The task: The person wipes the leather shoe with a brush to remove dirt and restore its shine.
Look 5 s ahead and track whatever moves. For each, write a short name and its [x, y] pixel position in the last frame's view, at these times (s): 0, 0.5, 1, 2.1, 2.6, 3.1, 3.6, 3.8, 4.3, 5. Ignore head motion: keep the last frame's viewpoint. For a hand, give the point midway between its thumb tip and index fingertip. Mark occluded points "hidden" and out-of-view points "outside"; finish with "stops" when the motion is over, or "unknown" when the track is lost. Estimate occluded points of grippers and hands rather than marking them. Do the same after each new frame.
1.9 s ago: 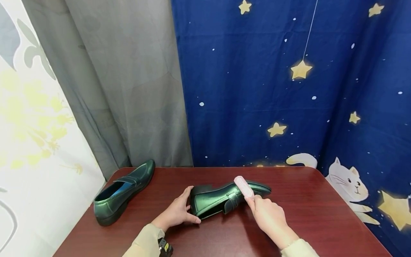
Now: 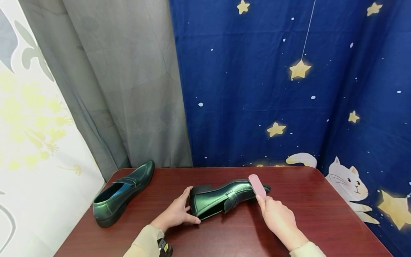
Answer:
pink shoe brush: [258, 187] [247, 186] [235, 188] [221, 195] [211, 200] [201, 206] [198, 210] [198, 210] [202, 207] [214, 200]
right hand: [258, 204] [249, 203] [239, 204] [225, 211] [215, 216] [206, 222] [204, 225] [204, 225] [208, 221] [219, 215]

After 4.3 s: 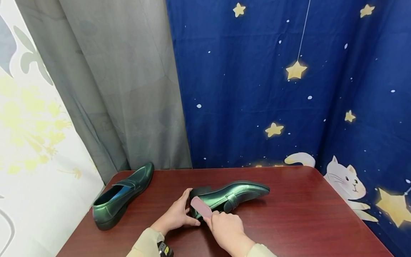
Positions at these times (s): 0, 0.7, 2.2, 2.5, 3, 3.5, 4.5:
pink shoe brush: [202, 208] [213, 201] [233, 191] [237, 190] [245, 188] [257, 187] [270, 192]
right hand: [208, 222] [219, 216] [237, 207] [242, 207] [250, 206] [261, 206] [271, 208]

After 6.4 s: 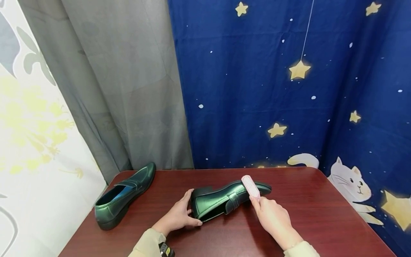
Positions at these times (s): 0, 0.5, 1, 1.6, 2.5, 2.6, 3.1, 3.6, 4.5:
pink shoe brush: [251, 187] [241, 189] [236, 190] [226, 194] [206, 204] [204, 205] [199, 206] [198, 208] [196, 211]
right hand: [252, 205] [244, 207] [239, 208] [230, 211] [210, 220] [208, 222] [204, 223] [202, 224] [199, 228]

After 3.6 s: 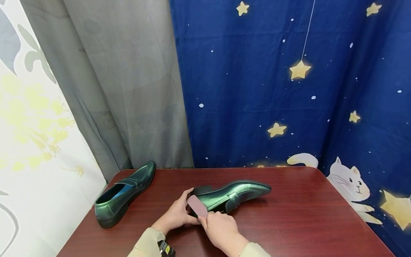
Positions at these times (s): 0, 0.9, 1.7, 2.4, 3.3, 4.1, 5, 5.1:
pink shoe brush: [198, 206] [195, 209] [197, 207] [204, 201] [220, 193] [238, 188] [262, 189] [264, 190]
right hand: [201, 222] [198, 226] [202, 223] [210, 218] [224, 209] [242, 205] [264, 207] [266, 207]

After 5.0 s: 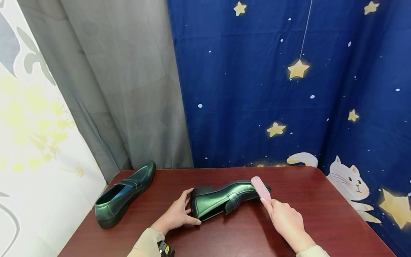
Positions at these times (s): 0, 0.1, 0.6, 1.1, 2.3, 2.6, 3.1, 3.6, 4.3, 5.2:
pink shoe brush: [261, 188] [263, 189] [268, 191] [271, 192] [254, 186] [249, 187] [244, 188] [238, 190] [234, 192] [212, 203]
right hand: [263, 207] [265, 206] [269, 207] [271, 206] [255, 203] [250, 204] [245, 205] [240, 208] [235, 210] [214, 219]

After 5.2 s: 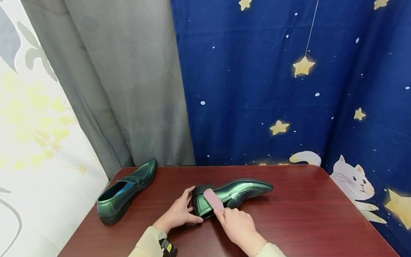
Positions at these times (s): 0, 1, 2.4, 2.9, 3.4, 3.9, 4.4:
pink shoe brush: [214, 201] [202, 208] [225, 193] [226, 192] [233, 191] [246, 187] [255, 186]
right hand: [216, 218] [208, 223] [228, 210] [231, 209] [237, 207] [249, 204] [258, 204]

